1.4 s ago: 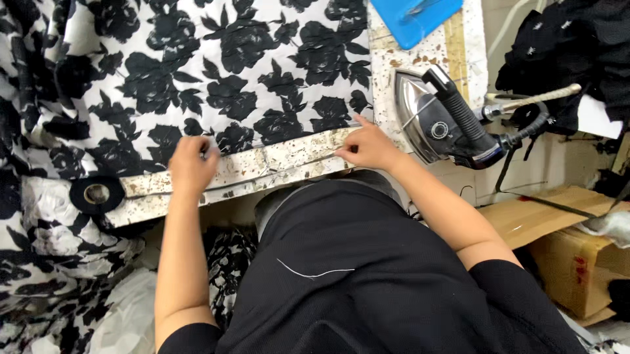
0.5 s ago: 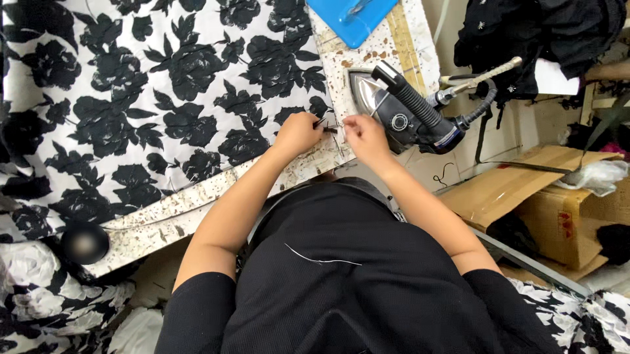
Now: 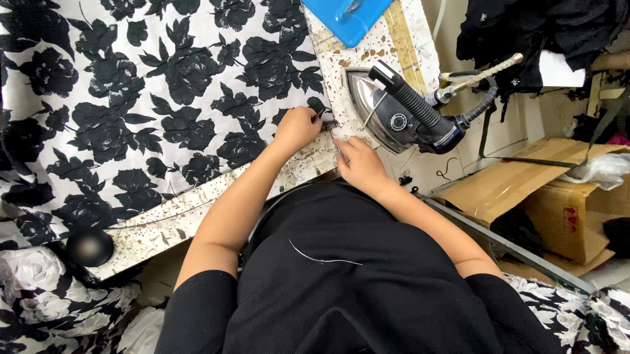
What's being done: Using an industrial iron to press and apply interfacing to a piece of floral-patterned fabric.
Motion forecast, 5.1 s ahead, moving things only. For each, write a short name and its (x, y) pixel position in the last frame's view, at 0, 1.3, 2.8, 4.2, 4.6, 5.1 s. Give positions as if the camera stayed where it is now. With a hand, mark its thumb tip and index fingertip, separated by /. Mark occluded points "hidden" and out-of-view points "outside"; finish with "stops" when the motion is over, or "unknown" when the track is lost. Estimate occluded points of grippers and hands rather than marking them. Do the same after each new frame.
black and silver steam iron: (404, 112) (404, 112) (370, 122) (245, 157) (233, 162) (231, 165)
small black thread snips: (318, 115) (191, 172) (194, 172) (183, 182) (158, 187) (146, 195)
left hand: (315, 120)/(316, 124) (206, 177)/(208, 175) (202, 179)/(196, 176) (187, 188)/(183, 181) (163, 196)/(162, 190) (156, 199)/(162, 200)
right hand: (337, 152)/(334, 143) (314, 157)/(316, 125) (344, 120)/(359, 94) (202, 189)/(216, 155) (189, 188)/(199, 161) (182, 210)/(197, 163)

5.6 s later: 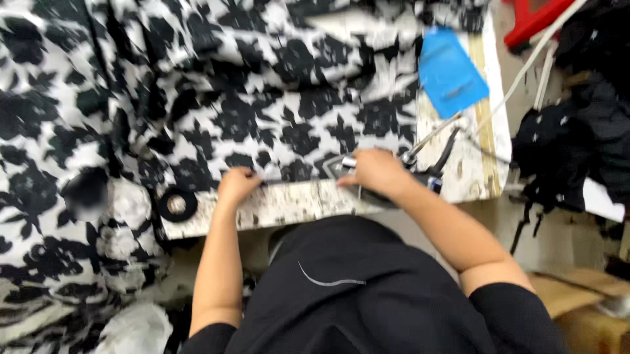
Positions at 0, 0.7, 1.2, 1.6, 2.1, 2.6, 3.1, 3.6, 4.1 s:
black and silver steam iron: (379, 177) (483, 180) (481, 177) (474, 176) (474, 176) (474, 176) (457, 176) (336, 175) (361, 174)
small black thread snips: (251, 174) (250, 177) (260, 170) (270, 189) (277, 208) (264, 189) (241, 187) stops
left hand: (258, 181)/(255, 182) (254, 182)/(250, 183) (268, 171)/(251, 157) (275, 193)/(271, 192) (284, 212)/(277, 210) (269, 192)/(259, 176) (245, 192)/(238, 200) (246, 189)/(241, 187) (245, 190)/(242, 191)
right hand: (334, 193)/(357, 169) (452, 154)/(481, 148) (451, 147)/(479, 140) (421, 145)/(458, 128) (294, 181)/(300, 176) (335, 163)/(330, 148) (436, 160)/(447, 161) (292, 188)/(315, 172) (316, 193)/(342, 169)

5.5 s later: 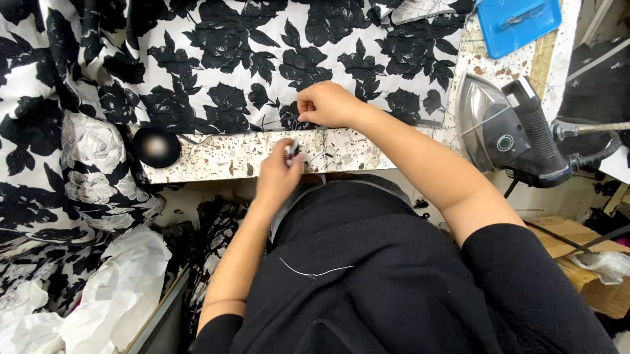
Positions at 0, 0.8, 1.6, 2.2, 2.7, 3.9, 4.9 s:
black and silver steam iron: (509, 133) (509, 133) (509, 133) (509, 133) (508, 129) (514, 135) (537, 107)
small black thread snips: (292, 150) (322, 142) (293, 142) (292, 130) (242, 102) (236, 102) hidden
left hand: (301, 157)/(292, 142) (319, 144)/(320, 135) (299, 157)/(309, 140) (289, 135)/(295, 108) (237, 113)/(230, 86) (231, 107)/(228, 79) outside
right hand: (300, 120)/(305, 116) (303, 116)/(305, 113) (341, 150)/(341, 140) (340, 137)/(322, 123) (492, 99)/(517, 101) (516, 95)/(529, 107) outside

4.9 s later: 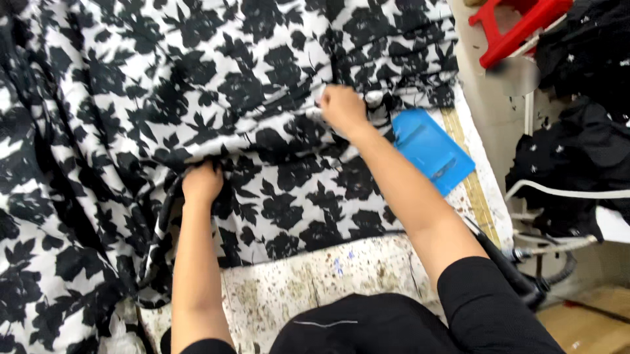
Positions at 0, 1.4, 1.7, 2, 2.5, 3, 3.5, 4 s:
black and white floral fabric piece: (236, 84) (219, 64) (233, 189) (253, 212) (257, 221) (265, 217) (274, 218) (263, 221)
right hand: (320, 104)/(324, 108) (424, 69)/(406, 48) (410, 212)/(398, 211) (408, 253)/(395, 246) (420, 273)/(411, 252) (412, 273)/(404, 253) (338, 294)/(326, 268) (338, 293)/(325, 262)

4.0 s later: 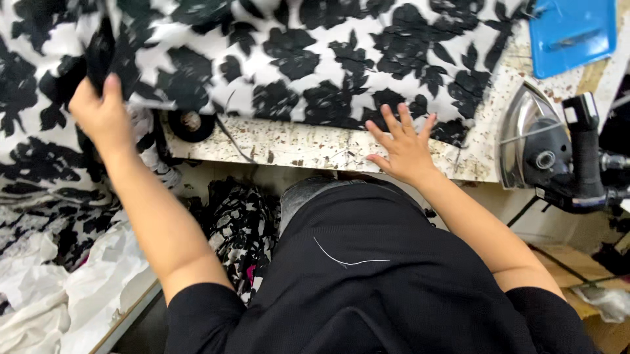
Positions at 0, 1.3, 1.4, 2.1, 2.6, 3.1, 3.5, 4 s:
roll of black interfacing tape: (191, 122) (191, 122) (191, 122) (191, 122) (210, 133) (224, 139) stops
small black thread snips: hidden hidden (138, 99) (249, 156) (309, 131) (367, 130) (365, 126) (357, 127)
black and white floral fabric piece: (300, 57) (318, 60) (313, 62) (316, 46) stops
left hand: (124, 73)/(117, 93) (161, 85)/(152, 77) (163, 99)/(143, 87) (255, 157)/(257, 152) (318, 136)/(319, 132) (369, 132)/(365, 124) (371, 129)/(363, 123) (364, 131)/(356, 127)
right hand: (367, 157)/(368, 120) (459, 141)/(466, 131) (455, 140)/(461, 130) (269, 166)/(261, 139) (371, 166)/(366, 172) (433, 146)/(424, 145) (480, 165)/(466, 154) (403, 162)/(425, 136)

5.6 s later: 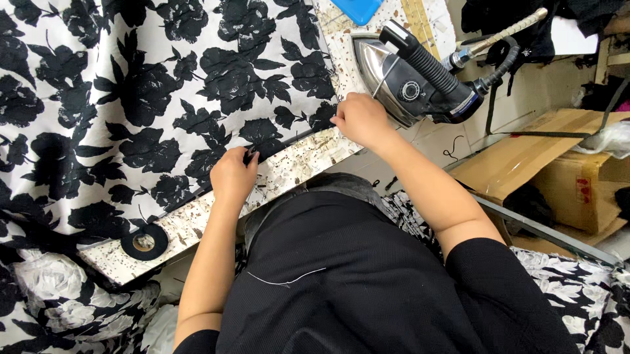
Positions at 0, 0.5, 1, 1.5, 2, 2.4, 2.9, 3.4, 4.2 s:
small black thread snips: (248, 155) (249, 154) (243, 159) (233, 161) (227, 163) (214, 171) (219, 175) (213, 172) (217, 168)
left hand: (255, 155)/(247, 156) (256, 154)/(247, 156) (250, 158)/(243, 160) (242, 161)/(232, 162) (235, 166)/(226, 165) (221, 172)/(213, 169) (227, 172)/(219, 170) stops
right hand: (336, 122)/(342, 123) (356, 134)/(356, 131) (317, 158)/(315, 128) (310, 156)/(307, 127) (310, 155)/(305, 126) (310, 156)/(304, 126) (310, 155)/(307, 125) (310, 161)/(314, 116) (397, 50)/(411, 44)

